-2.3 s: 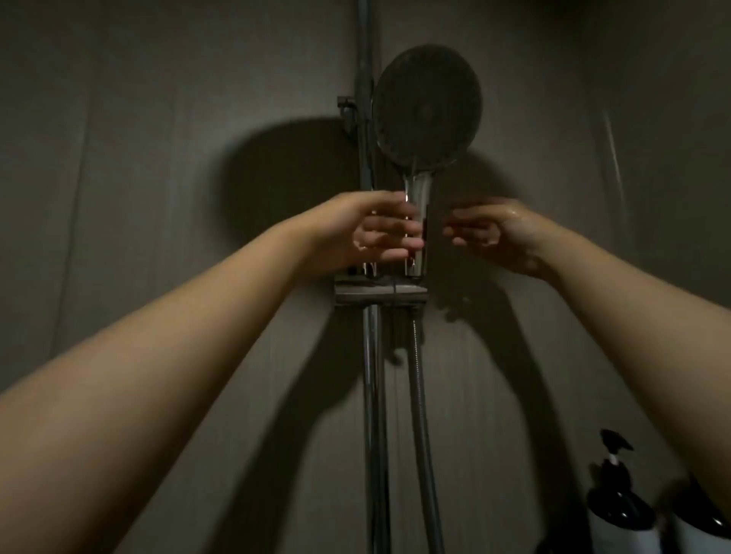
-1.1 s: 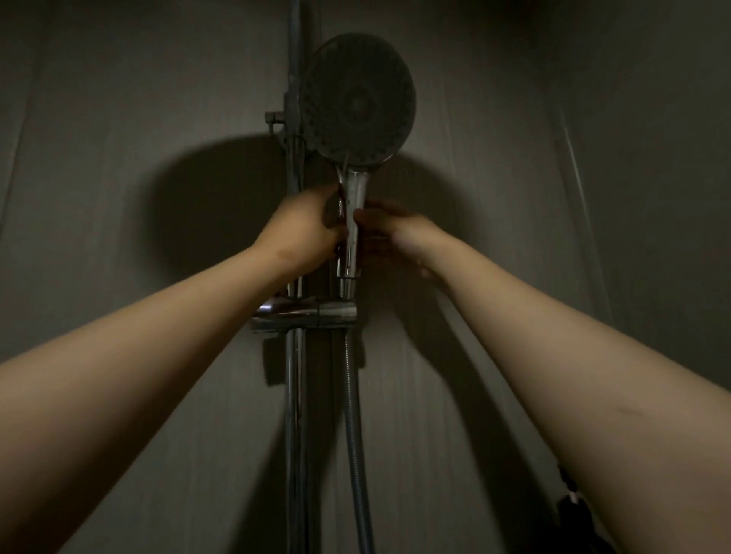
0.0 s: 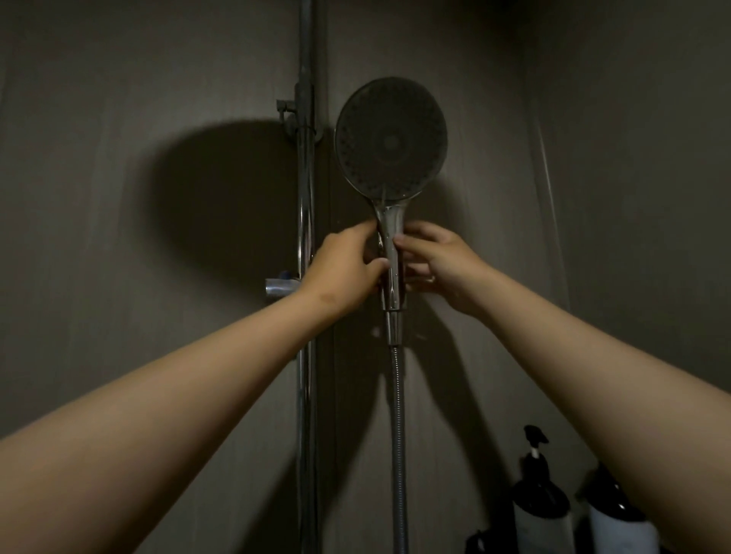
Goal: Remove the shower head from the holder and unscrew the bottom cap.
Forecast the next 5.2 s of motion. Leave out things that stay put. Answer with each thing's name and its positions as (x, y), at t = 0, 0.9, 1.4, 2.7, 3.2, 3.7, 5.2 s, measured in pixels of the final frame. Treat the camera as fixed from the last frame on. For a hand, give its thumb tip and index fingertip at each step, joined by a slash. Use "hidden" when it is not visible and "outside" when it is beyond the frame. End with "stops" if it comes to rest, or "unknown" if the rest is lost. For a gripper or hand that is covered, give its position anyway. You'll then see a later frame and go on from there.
round chrome shower head: (391, 171) (458, 373) outside hidden hidden hidden hidden
metal shower hose with chrome end cap: (394, 328) outside outside hidden hidden hidden hidden
left hand: (390, 258)/(389, 217) (469, 479)/(457, 398) outside unknown
right hand: (393, 236)/(388, 229) (471, 441)/(468, 430) outside unknown

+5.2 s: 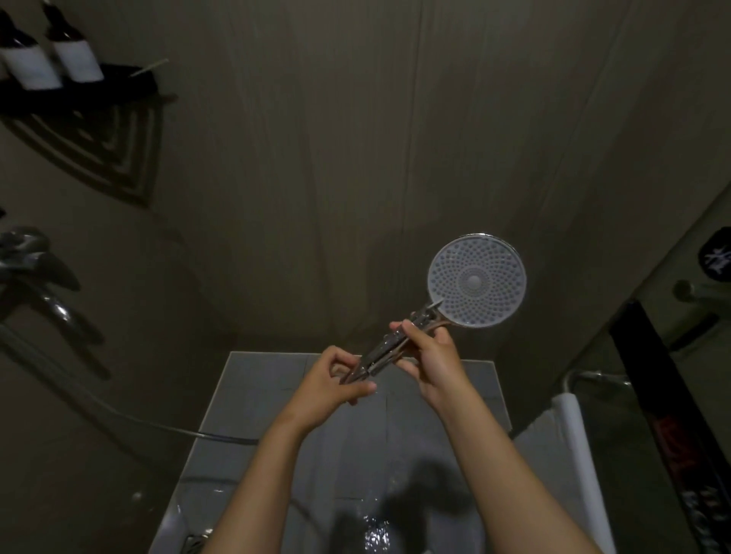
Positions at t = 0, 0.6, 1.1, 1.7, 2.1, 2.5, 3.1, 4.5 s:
round chrome shower head: (457, 296) (476, 307) (482, 317) (477, 317) (476, 313) (477, 317) stops
left hand: (370, 386)/(357, 369) (370, 373)/(373, 377) (368, 378)/(363, 378) (374, 387)/(361, 377) (360, 363)/(365, 386) (368, 382)/(359, 381) (370, 393)/(360, 382) (368, 398)/(359, 379)
right hand: (401, 323)/(405, 317) (415, 331)/(423, 327) (420, 334)/(428, 331) (419, 334)/(426, 333) (417, 331)/(424, 327) (418, 334)/(425, 332) stops

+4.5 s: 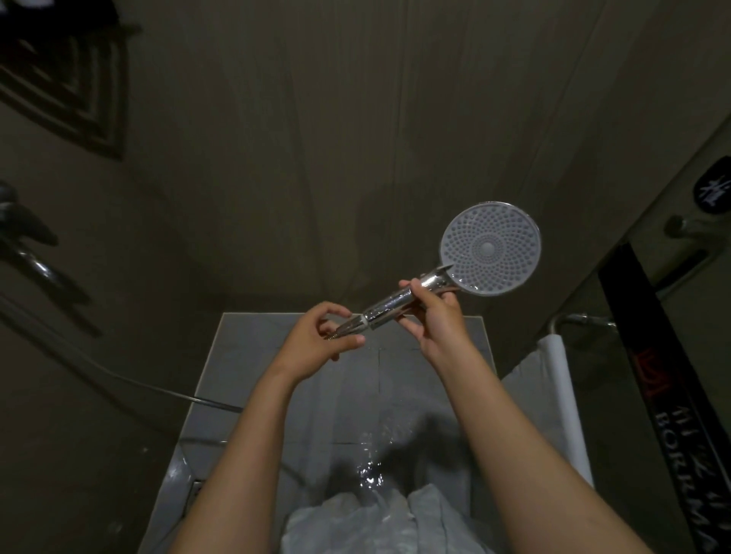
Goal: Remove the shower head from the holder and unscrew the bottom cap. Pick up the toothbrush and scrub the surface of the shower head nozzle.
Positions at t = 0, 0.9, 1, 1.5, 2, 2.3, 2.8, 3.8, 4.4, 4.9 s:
round chrome shower head: (467, 263) (468, 260) (469, 261) (469, 260) (508, 257) (496, 250) (480, 232) (403, 185) (386, 161) (367, 80)
metal shower hose with chrome end cap: (351, 326) (353, 323) (353, 323) (350, 327) (319, 322) (326, 320) (334, 298) (368, 267) (360, 250) (325, 193)
left hand: (361, 339)/(351, 321) (363, 331)/(362, 325) (362, 328)/(360, 329) (362, 335)/(354, 324) (311, 308)/(327, 327) (321, 307)/(333, 322) (329, 283)/(339, 303) (404, 288)/(390, 276) (397, 263)/(389, 252) (369, 198)/(346, 199)
right hand: (409, 282)/(415, 277) (411, 280)/(419, 276) (410, 282)/(419, 276) (410, 282)/(418, 277) (445, 272)/(454, 267) (435, 271)/(445, 268) (422, 263)/(434, 258) (384, 247)/(386, 245) (371, 228)/(376, 226) (354, 162)/(357, 165)

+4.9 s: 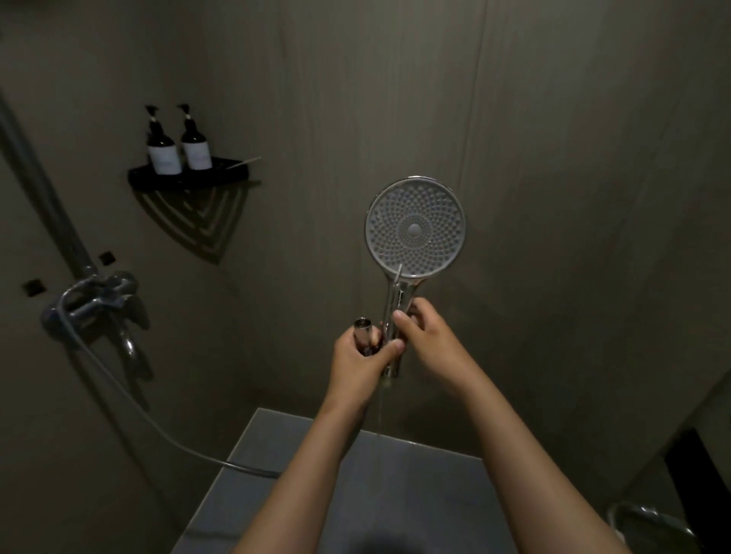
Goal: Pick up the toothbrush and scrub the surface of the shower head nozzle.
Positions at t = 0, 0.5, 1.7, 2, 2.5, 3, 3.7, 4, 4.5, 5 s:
round chrome shower head: (410, 254) (302, 211) (194, 117) (207, 114) (197, 121) (205, 156) (315, 258) (409, 311) (432, 338) (393, 343)
metal shower hose with chrome end cap: (363, 335) (279, 281) (208, 167) (216, 160) (211, 166) (214, 209) (307, 317) (385, 385) (390, 407) (354, 402)
white toothbrush: (243, 163) (243, 163) (243, 163) (240, 159) (243, 152) (266, 184) (400, 285) (500, 344) (553, 341) (433, 336)
left hand: (401, 343)/(379, 343) (309, 283)/(291, 287) (227, 166)/(218, 169) (232, 161)/(227, 162) (229, 166)/(222, 168) (235, 207)/(223, 216) (338, 320)/(312, 330) (425, 393)/(391, 402) (429, 429)/(396, 427) (373, 422)/(359, 418)
right hand: (393, 311)/(394, 315) (304, 269)/(301, 255) (233, 151)/(227, 142) (241, 150)/(239, 144) (254, 148)/(250, 150) (276, 185)/(271, 182) (415, 293)/(410, 288) (523, 358)/(517, 353) (573, 379)/(567, 372) (456, 362)/(444, 355)

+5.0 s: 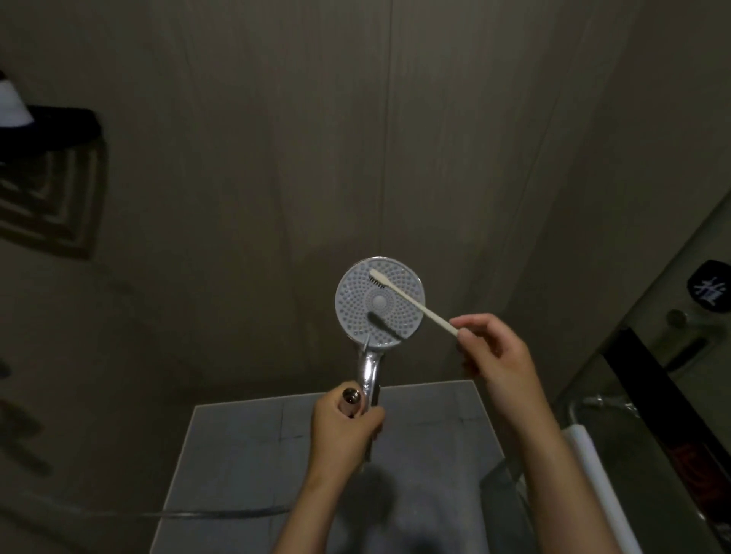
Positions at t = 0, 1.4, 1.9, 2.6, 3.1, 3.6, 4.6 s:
round chrome shower head: (376, 323) (409, 332) (392, 333) (377, 331) (370, 332) (372, 328) (365, 323)
metal shower hose with chrome end cap: (349, 401) (382, 418) (370, 420) (359, 417) (357, 415) (360, 412) (359, 408)
white toothbrush: (420, 306) (480, 295) (445, 318) (438, 316) (441, 321) (463, 318) (426, 332)
left hand: (373, 413)/(364, 419) (406, 429)/(398, 436) (395, 427)/(395, 437) (383, 422)/(375, 438) (383, 422)/(377, 436) (385, 416)/(378, 431) (385, 412)/(378, 427)
right hand: (459, 332)/(447, 328) (507, 316)/(501, 314) (470, 338)/(466, 339) (466, 338)/(464, 340) (467, 344)/(465, 348) (490, 342)/(486, 347) (450, 351)/(455, 364)

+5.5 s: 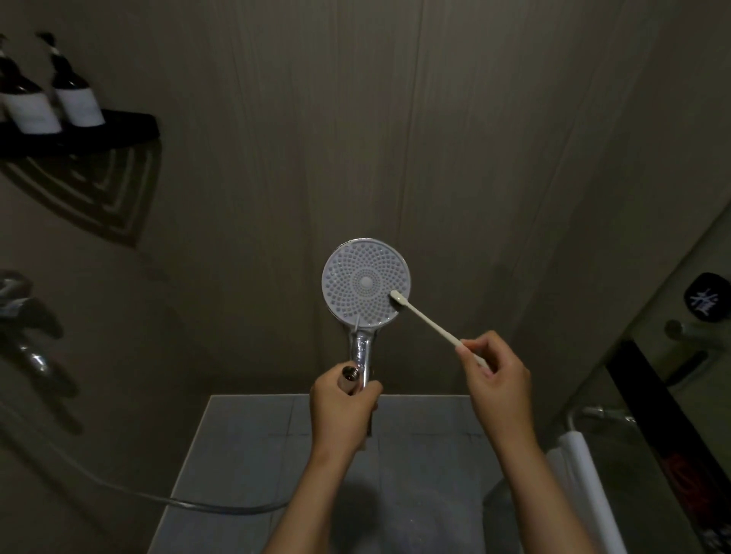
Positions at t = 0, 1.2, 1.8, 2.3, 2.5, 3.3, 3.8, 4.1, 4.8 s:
round chrome shower head: (364, 306) (359, 313) (372, 309) (379, 311) (378, 311) (376, 311) (383, 316) (386, 317) (409, 322)
metal shower hose with chrome end cap: (348, 378) (347, 381) (358, 381) (362, 382) (363, 381) (361, 381) (364, 386) (366, 387) (382, 392)
white toothbrush: (437, 329) (407, 352) (403, 345) (407, 331) (394, 344) (409, 328) (394, 320) (399, 320) (410, 309)
left hand: (370, 386)/(361, 395) (368, 389)/(367, 394) (376, 392)/(359, 402) (380, 394)/(370, 402) (381, 393)/(373, 403) (379, 392)/(372, 399) (383, 399)/(374, 405) (384, 401)/(370, 407) (397, 408)/(389, 410)
right hand: (459, 347)/(464, 361) (427, 363)/(432, 370) (423, 359)/(430, 368) (425, 348)/(431, 359) (413, 359)/(422, 367) (424, 348)/(429, 361) (410, 340)/(412, 351) (416, 339)/(419, 354) (426, 328)/(427, 340)

